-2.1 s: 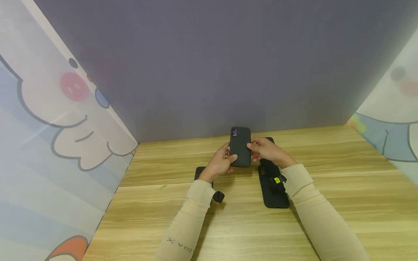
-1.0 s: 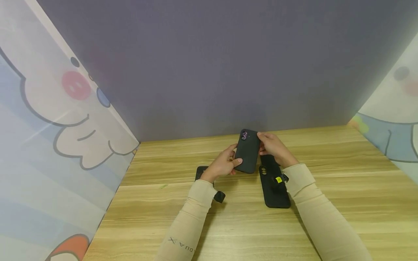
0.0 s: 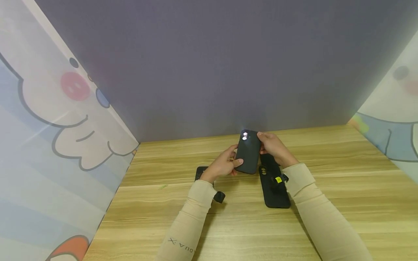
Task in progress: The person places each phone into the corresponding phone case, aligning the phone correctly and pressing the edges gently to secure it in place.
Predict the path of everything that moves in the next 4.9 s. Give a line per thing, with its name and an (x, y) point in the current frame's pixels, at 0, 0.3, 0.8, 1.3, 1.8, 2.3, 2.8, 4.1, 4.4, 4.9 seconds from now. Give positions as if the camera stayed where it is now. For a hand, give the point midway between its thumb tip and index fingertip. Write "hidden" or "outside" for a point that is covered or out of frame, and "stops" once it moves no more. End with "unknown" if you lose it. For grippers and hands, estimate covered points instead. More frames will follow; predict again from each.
black phone case: (248, 152) (249, 152) (246, 158) (244, 162) stops
purple phone: (248, 152) (249, 152) (246, 158) (244, 162) stops
left hand: (243, 152) (244, 153) (239, 150) (235, 149) stops
right hand: (258, 136) (258, 135) (252, 141) (248, 146) stops

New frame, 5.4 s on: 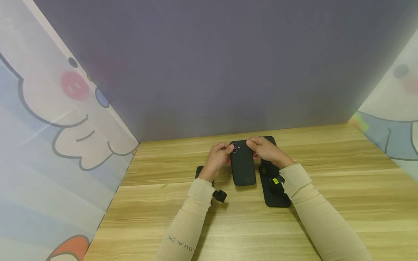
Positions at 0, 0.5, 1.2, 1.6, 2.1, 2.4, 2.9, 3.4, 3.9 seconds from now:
black phone case: (243, 163) (243, 163) (241, 163) (239, 160) (239, 159) (239, 158) (240, 156) (242, 150) (243, 147)
purple phone: (243, 163) (243, 163) (241, 163) (239, 160) (239, 159) (239, 158) (240, 156) (242, 150) (243, 147)
right hand: (248, 148) (249, 148) (245, 147) (246, 152) (246, 158) (246, 157) (247, 154) (249, 149) (251, 146)

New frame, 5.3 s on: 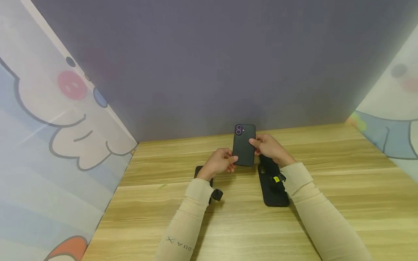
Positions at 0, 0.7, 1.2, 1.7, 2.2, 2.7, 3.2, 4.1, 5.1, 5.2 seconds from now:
left hand: (237, 160) (237, 160) (238, 160) (238, 159) (237, 157) (236, 156) (237, 158) (235, 152) stops
right hand: (251, 144) (251, 144) (252, 143) (253, 142) (250, 144) (249, 147) (251, 148) (248, 149) stops

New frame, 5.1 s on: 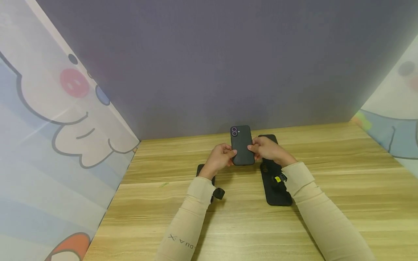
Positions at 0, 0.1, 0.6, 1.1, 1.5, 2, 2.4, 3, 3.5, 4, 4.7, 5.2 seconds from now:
black phone case: (242, 145) (243, 145) (242, 146) (241, 145) (239, 143) (242, 146) (243, 149) (246, 150) (252, 156) stops
purple phone: (242, 145) (242, 145) (242, 146) (243, 145) (244, 144) (248, 146) (249, 149) stops
black phone: (199, 170) (199, 170) (199, 170) (199, 170) (199, 170) (199, 170) (199, 170) (199, 170) (199, 170) (199, 170) (199, 170) (211, 188)
left hand: (237, 152) (237, 152) (236, 152) (236, 151) (236, 152) (233, 152) (234, 152) (234, 154) (234, 156) (231, 157) (211, 168) (208, 176)
right hand: (250, 150) (250, 150) (252, 150) (251, 150) (253, 149) (257, 150) (258, 152) (258, 149) (259, 151) (258, 152) (266, 162) (273, 172)

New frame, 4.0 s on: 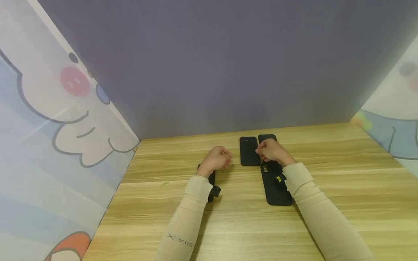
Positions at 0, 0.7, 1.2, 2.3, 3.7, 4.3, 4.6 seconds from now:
black phone: (212, 179) (212, 179) (209, 185) (208, 181) (228, 150) (228, 144) (228, 144)
black phone case: (276, 185) (276, 185) (276, 185) (275, 182) (254, 143) (243, 142) (242, 143)
left hand: (232, 157) (212, 167) (209, 176) (206, 178) (220, 145) (226, 137) (228, 138)
right hand: (258, 152) (266, 162) (274, 172) (278, 170) (262, 139) (250, 136) (249, 137)

